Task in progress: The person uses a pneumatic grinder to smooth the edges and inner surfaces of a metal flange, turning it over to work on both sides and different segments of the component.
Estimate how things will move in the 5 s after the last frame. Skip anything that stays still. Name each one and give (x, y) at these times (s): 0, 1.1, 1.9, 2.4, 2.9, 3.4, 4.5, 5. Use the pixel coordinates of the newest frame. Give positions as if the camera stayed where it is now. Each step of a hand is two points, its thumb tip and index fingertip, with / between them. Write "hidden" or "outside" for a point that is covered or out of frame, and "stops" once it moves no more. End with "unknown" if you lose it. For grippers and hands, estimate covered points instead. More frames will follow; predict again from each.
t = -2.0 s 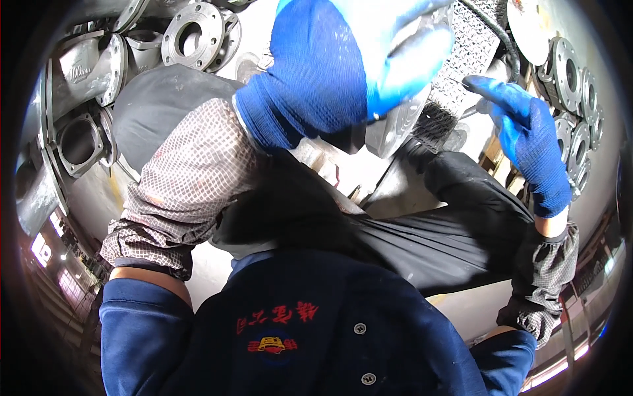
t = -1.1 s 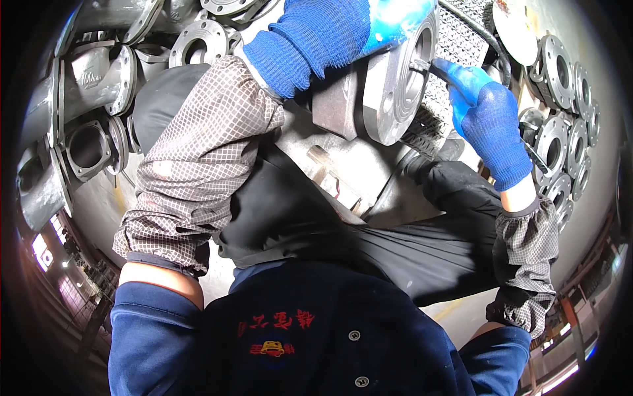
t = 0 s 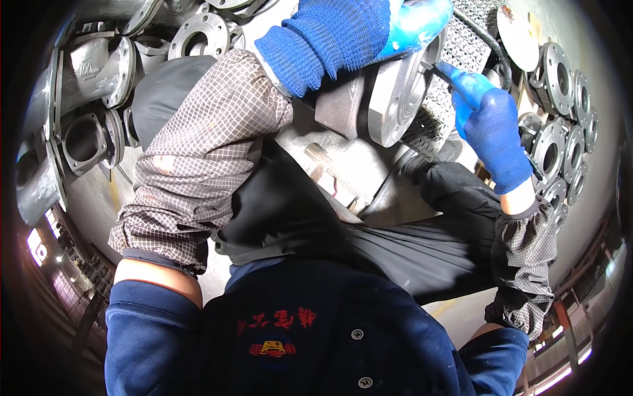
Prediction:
flanged metal valve body: (388, 87) (398, 90) (386, 89) (388, 89) (379, 87) (378, 87) (414, 52) (416, 47)
thin flat metal scraper blade: (431, 67) (537, 172) (532, 163) (534, 159) (526, 150) (527, 154) (528, 89) (518, 79)
left hand: (440, 6)/outside (438, 17)/outside (437, 9)/outside (434, 7)/outside (430, 9)/outside (439, 22)/outside outside outside
right hand: (455, 93)/(438, 67) (458, 99)/(436, 72) (456, 91)/(442, 69) (456, 92)/(439, 68) (450, 85)/(436, 68) (452, 92)/(436, 74) (536, 104)/(532, 87) (525, 90)/(522, 76)

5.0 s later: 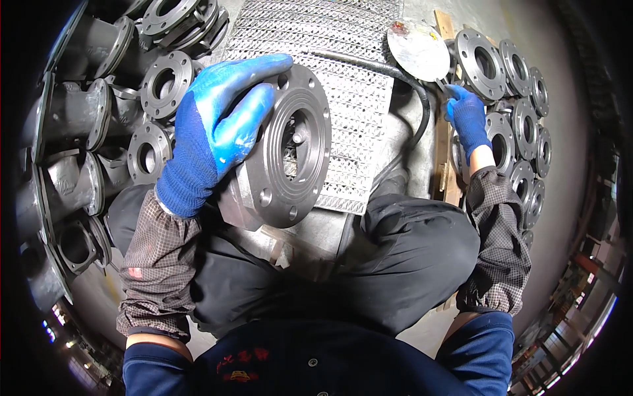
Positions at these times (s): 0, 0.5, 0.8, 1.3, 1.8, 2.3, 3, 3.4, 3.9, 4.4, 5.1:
flanged metal valve body: (277, 147) (266, 150) (256, 147) (293, 142) (232, 164) (236, 144) (208, 141) (208, 145) (218, 142) (214, 147) (212, 149)
thin flat metal scraper blade: (445, 91) (442, 91) (423, 105) (347, 212) (304, 215) (306, 218) (262, 118) (250, 118) (259, 113) (246, 122) (233, 125)
left hand: (270, 89)/(283, 63) (263, 85)/(274, 62) (229, 79)/(241, 60) (278, 98)/(260, 52) (175, 139)/(165, 111) (190, 94)/(180, 68) (187, 86)/(180, 60) (188, 87)/(180, 62) (192, 83)/(188, 64) stops
right hand: (455, 99)/(449, 86) (445, 93)/(442, 83) (411, 85)/(402, 77) (356, 117)/(355, 109) (296, 130)/(286, 127) (303, 130)/(293, 129) (319, 126)/(284, 110) (290, 103)/(274, 101) (295, 99)/(273, 98) (286, 102)/(266, 105) (263, 106)/(257, 103)

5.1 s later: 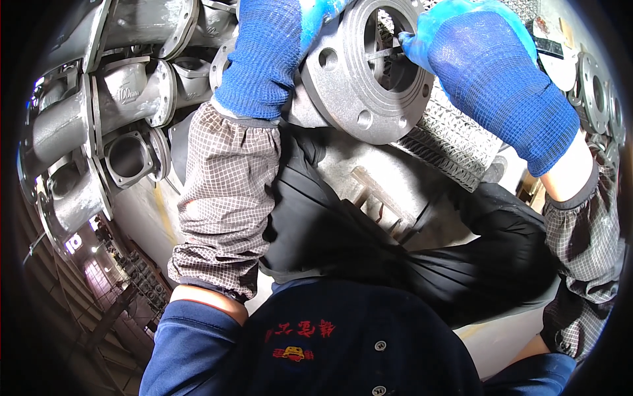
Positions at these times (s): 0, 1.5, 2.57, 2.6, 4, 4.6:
flanged metal valve body: (364, 69) (363, 68) (380, 76) (381, 76) (437, 99) (436, 105)
thin flat metal scraper blade: (394, 51) (398, 48) outside outside (515, 64) (513, 70)
left hand: outside outside (372, 4)/outside (371, 6)/outside (486, 90)/(451, 93) (450, 108)/(453, 81)
right hand: (439, 45)/(429, 38) (452, 49)/(452, 45) (469, 6)/(461, 2) (478, 7)/(466, 3) (496, 73)/(491, 68) (498, 72)/(493, 69)

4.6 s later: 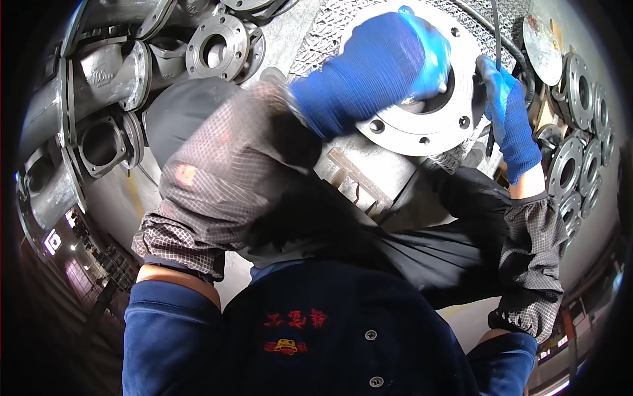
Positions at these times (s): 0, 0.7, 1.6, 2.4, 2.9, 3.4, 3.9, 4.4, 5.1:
flanged metal valve body: (417, 84) (408, 80) (373, 67) (395, 57) (393, 47) (361, 87) (376, 73) (391, 45) (405, 74)
thin flat metal scraper blade: (497, 54) (505, 56) (490, 25) (573, 57) (481, 47) (466, 50) (479, 27) (485, 3) (497, 48)
left hand: (434, 86)/(438, 61) (366, 29)/(341, 14) (294, 27)/(310, 39) (368, 56)/(357, 14) (355, 6)/(377, 12) (302, 22)/(346, 21) (347, 11)/(358, 2) outside outside/(372, 8)
right hand: (482, 56)/(476, 53) (489, 65)/(473, 61) (449, 40)/(441, 40) (523, 53)/(488, 35) (444, 62)/(430, 50) (439, 52)/(425, 79) (439, 66)/(435, 43) (470, 15)/(445, 14) (463, 61)/(440, 55)

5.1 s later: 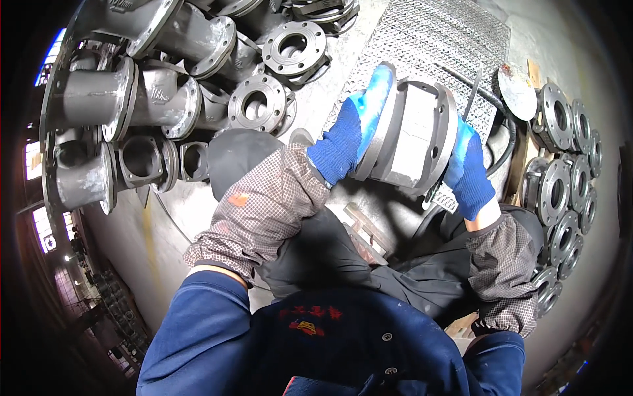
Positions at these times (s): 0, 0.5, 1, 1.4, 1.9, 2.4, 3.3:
flanged metal valve body: (410, 134) (405, 141) (402, 139) (409, 136) (399, 123) stops
thin flat metal scraper blade: (471, 101) (494, 67) (510, 86) (527, 110) (505, 134) (473, 166) (476, 121)
pneumatic grinder with hose: (470, 85) (470, 85) (459, 95) (481, 150) (387, 274) (414, 260) (407, 212)
left hand: (384, 71)/(388, 84) (379, 98)/(390, 103) (377, 81)/(392, 87) (394, 105)/(389, 104) (402, 156)/(417, 152) (425, 157)/(440, 161) (438, 158)/(448, 166)
right hand: (448, 115)/(433, 115) (481, 87)/(480, 81) (468, 108)/(478, 108) (495, 141)/(498, 140) (430, 187)/(430, 172) (444, 193)/(434, 168) (465, 155)/(455, 132)

